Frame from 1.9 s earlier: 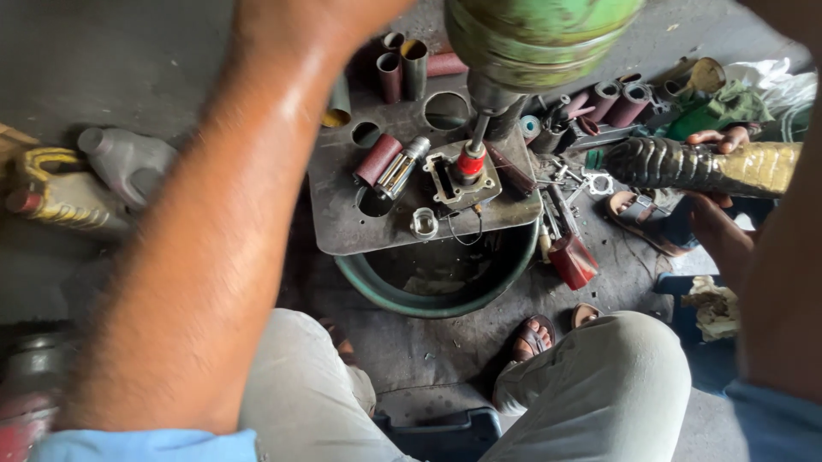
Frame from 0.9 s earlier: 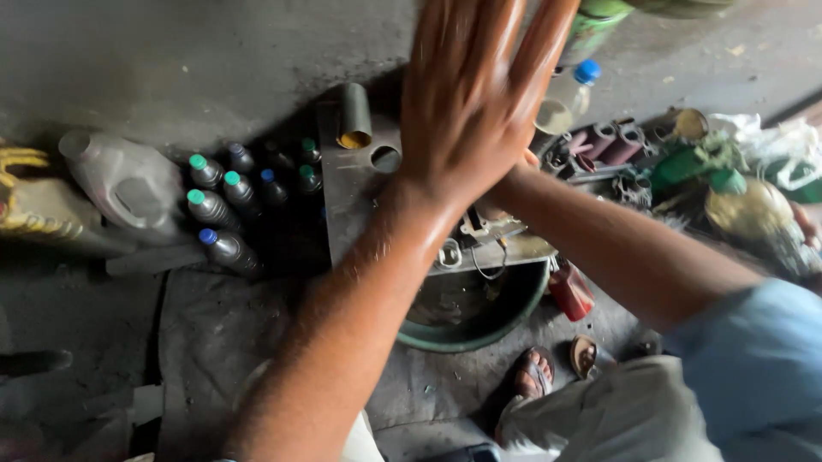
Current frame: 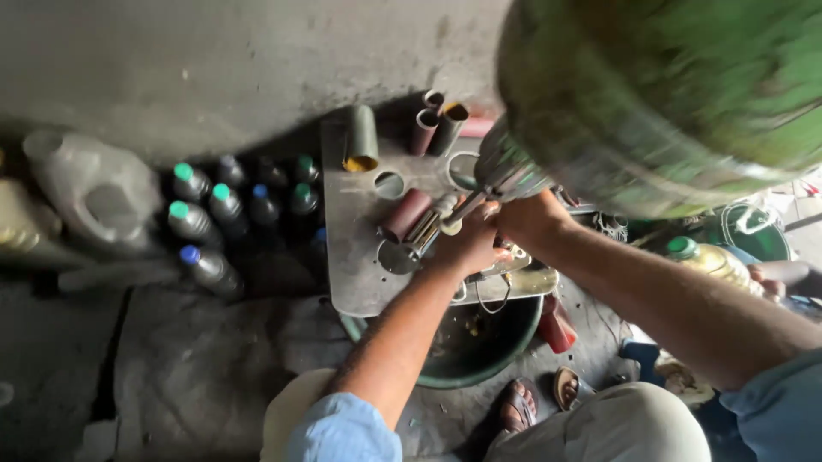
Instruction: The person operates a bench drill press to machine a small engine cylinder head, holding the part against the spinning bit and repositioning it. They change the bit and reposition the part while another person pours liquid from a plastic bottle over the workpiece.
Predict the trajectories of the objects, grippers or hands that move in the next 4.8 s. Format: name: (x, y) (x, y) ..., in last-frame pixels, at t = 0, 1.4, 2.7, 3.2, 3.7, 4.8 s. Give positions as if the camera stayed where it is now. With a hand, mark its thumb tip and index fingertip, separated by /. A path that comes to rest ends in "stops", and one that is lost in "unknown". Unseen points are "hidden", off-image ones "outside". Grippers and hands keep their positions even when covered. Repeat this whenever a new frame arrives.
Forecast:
blue-capped bottle of dark liquid: hidden (679, 206) (746, 296) (742, 297) (729, 302) (734, 277)
engine cylinder block: (501, 257) (501, 239) (484, 228) (471, 229) (482, 222) (494, 226)
left hand: (510, 255)/(506, 222) (389, 193)/(382, 177) (460, 222)/(457, 221) (459, 221)/(456, 213) (497, 274)/(481, 222) (471, 220)/(464, 223)
right hand: (518, 227)/(508, 223) (574, 213)/(617, 183) (613, 274)/(614, 263) (610, 272)/(612, 257) (603, 285)/(603, 269) (608, 267)/(610, 254)

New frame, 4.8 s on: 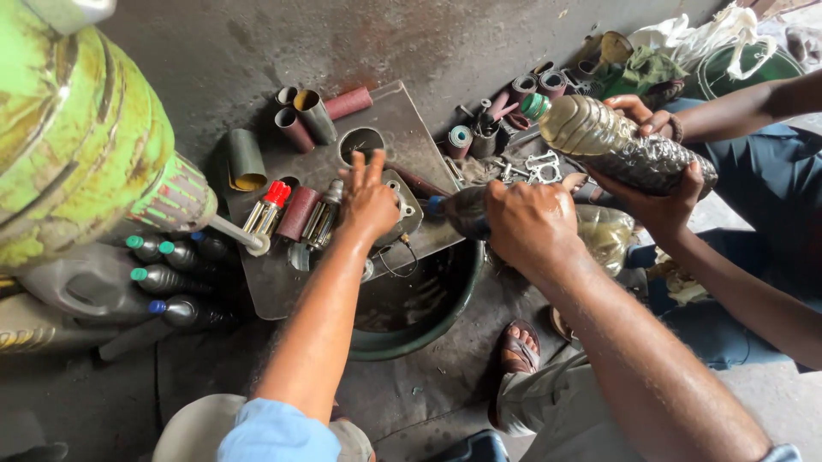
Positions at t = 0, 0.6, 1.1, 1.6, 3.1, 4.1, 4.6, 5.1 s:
blue-capped bottle of dark liquid: (529, 222) (496, 210) (493, 239) (526, 229) (506, 213) (502, 216) (475, 152) (415, 94)
small metal piston: (366, 269) (362, 260) (362, 212) (381, 202) (376, 180) (385, 216) hidden hidden
left hand: (384, 206)/(383, 210) (380, 270)/(344, 240) (378, 230)/(361, 202) (388, 215)/(388, 187) (397, 179)/(387, 161) (400, 261)/(389, 227) (396, 247)/(391, 224) (417, 238)/(404, 217)
right hand: (505, 220)/(507, 203) (481, 236)/(501, 190) (485, 235)/(475, 206) (501, 221)/(497, 199) (496, 234)/(511, 187) (494, 237)/(507, 183) (479, 202)/(509, 138) (417, 126)/(448, 87)

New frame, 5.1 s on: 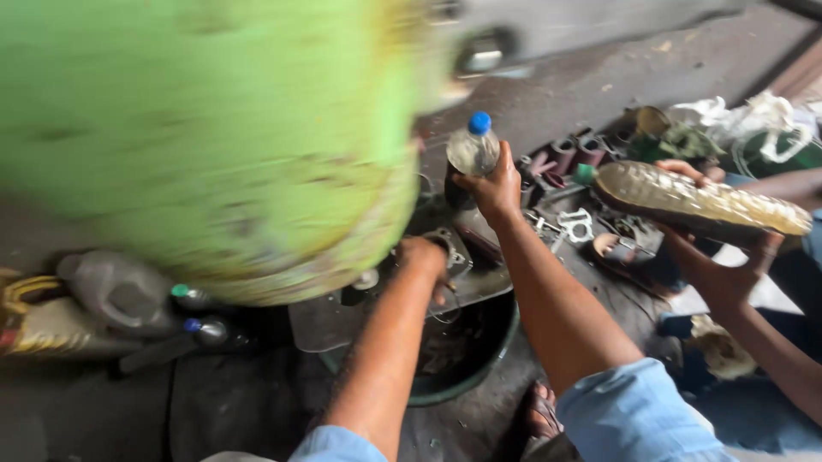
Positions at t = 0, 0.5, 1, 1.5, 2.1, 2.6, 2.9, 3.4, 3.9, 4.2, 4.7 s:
red-topped honing tool: (300, 262) (300, 262) (300, 262) (300, 262) (306, 255) (310, 250) (405, 284) (462, 295) (464, 278) (463, 252) (432, 245)
blue-capped bottle of dark liquid: (470, 163) (457, 183) stops
small metal piston: hidden hidden hidden (399, 367) (384, 317) stops
curled maroon sandpaper sheet: (338, 183) (338, 183) (338, 183) (338, 183) (338, 183) (338, 183) (338, 183) (379, 242) (435, 322) (460, 314) (456, 291)
engine cylinder block: (446, 254) (446, 254) (416, 291) (417, 272) (421, 269) (427, 268) (419, 269) stops
left hand: (445, 287)/(432, 265) (449, 349)/(451, 352) (449, 332)/(446, 320) (417, 368)/(408, 340) (327, 289)/(328, 273) (324, 268)/(307, 253) (416, 305)/(399, 277) (355, 196)/(327, 182) (405, 301)/(408, 277) (450, 297)/(436, 267) (439, 279)/(425, 256)
right hand: (454, 183)/(486, 149) (458, 267)/(447, 241) (462, 328)/(446, 296) (448, 310)/(427, 263) (468, 288)/(463, 242) (440, 291)/(437, 265) (419, 267)/(407, 269) (456, 265)/(455, 266) (439, 264)/(450, 249) (455, 248)/(446, 242) (489, 223)/(428, 231)

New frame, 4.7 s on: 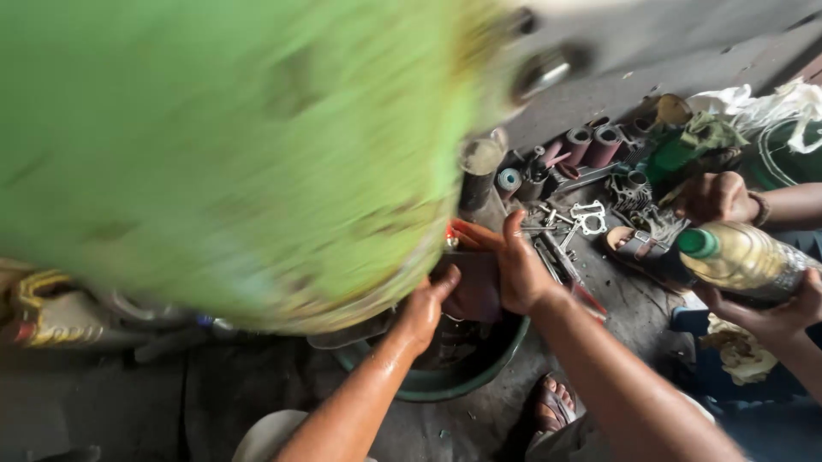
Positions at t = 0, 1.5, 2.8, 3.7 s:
red-topped honing tool: (452, 240) (451, 261) (472, 285) (494, 298)
curled maroon sandpaper sheet: (473, 286) (452, 297) (463, 326) (476, 331)
engine cylinder block: (441, 263) (441, 263) (441, 263) (457, 251)
left hand: (454, 274)/(440, 250) (468, 303)/(449, 261) (477, 325)/(472, 280) (491, 330)/(498, 308)
right hand: (509, 219)/(445, 225) (472, 263)/(472, 267) (488, 232)/(491, 220) (461, 250)/(468, 253)

